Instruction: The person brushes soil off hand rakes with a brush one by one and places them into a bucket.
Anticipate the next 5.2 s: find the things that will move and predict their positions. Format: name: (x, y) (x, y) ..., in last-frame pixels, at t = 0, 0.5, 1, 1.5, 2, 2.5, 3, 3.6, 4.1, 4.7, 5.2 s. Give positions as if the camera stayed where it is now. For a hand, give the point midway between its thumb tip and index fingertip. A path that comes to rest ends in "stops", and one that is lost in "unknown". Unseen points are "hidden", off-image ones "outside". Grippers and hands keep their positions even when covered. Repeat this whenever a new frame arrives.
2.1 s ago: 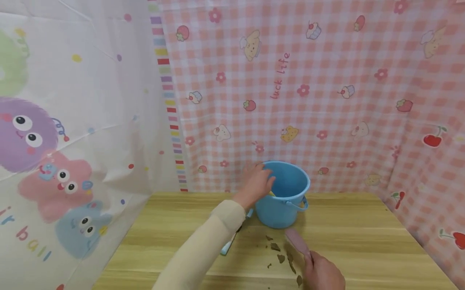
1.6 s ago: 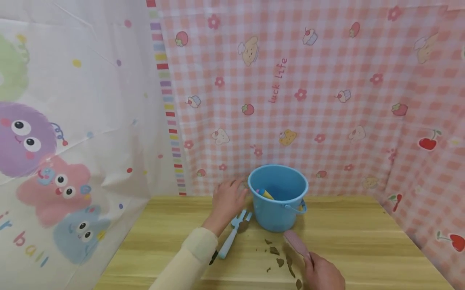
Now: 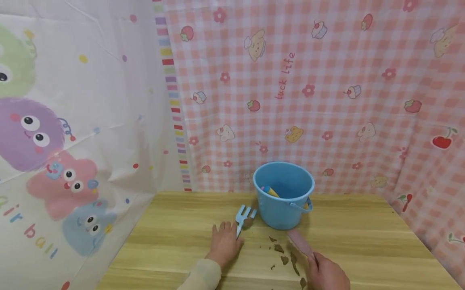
light blue hand rake: (240, 226) (241, 226) (240, 226) (238, 226) (237, 230) (230, 231) (229, 230) (242, 234) (248, 240) stops
pink scrub brush: (303, 246) (299, 242) (299, 241) (299, 240) (300, 240) (298, 240) (295, 238) (288, 234) (272, 236) (271, 241) (274, 237)
left hand: (238, 227) (238, 230) (232, 229) (232, 226) (232, 234) (224, 236) (223, 235) (235, 238) (240, 242) stops
right hand: (305, 252) (301, 247) (301, 247) (301, 246) (301, 247) (300, 247) (298, 244) (291, 240) (275, 244) stops

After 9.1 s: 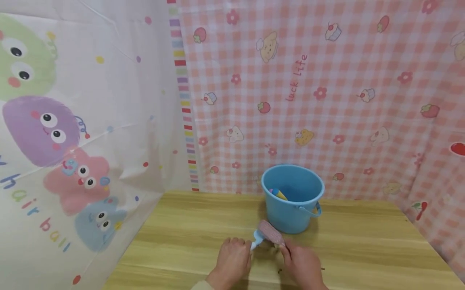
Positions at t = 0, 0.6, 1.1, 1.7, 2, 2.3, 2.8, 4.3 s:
pink scrub brush: (275, 236) (278, 238) (275, 237) (283, 236) (275, 239) (279, 239) (284, 238) (278, 242)

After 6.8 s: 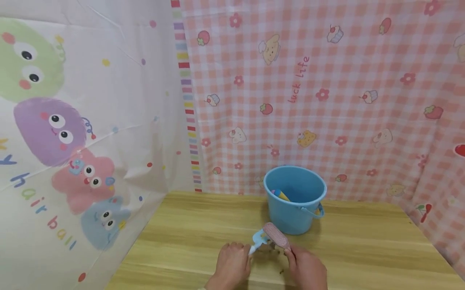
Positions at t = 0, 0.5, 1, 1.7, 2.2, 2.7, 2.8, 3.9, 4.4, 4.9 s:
pink scrub brush: (279, 238) (283, 240) (286, 241) (284, 240) (287, 241) (283, 241) (285, 241) (291, 237) (295, 241) (282, 239)
right hand: (284, 245) (287, 246) (289, 245) (288, 248) (290, 247) (289, 247) (288, 247) (294, 247) (297, 248) (287, 245)

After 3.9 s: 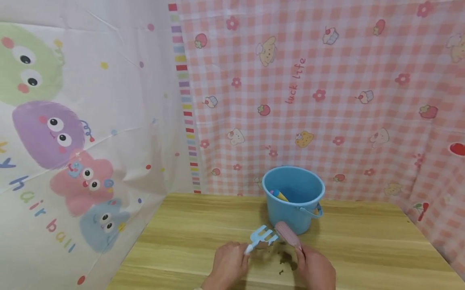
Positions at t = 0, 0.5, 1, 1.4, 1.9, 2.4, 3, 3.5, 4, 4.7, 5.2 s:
light blue hand rake: (254, 244) (253, 241) (253, 240) (254, 241) (254, 243) (255, 242) (258, 245) (259, 248) (261, 251) (257, 245) (259, 247)
pink scrub brush: (290, 237) (294, 241) (281, 239) (283, 238) (286, 238) (286, 238) (287, 235) (292, 238) (288, 239) (273, 243) (286, 241)
right hand: (293, 247) (296, 248) (286, 245) (288, 244) (290, 244) (289, 244) (291, 243) (291, 244) (291, 246) (279, 245) (288, 248)

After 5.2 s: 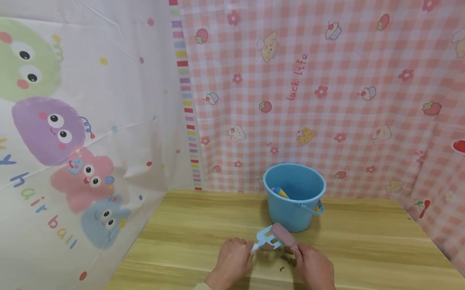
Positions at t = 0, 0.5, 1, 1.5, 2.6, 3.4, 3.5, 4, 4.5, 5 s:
pink scrub brush: (287, 238) (276, 241) (282, 237) (276, 240) (276, 240) (273, 239) (275, 240) (277, 240) (278, 239) (285, 236)

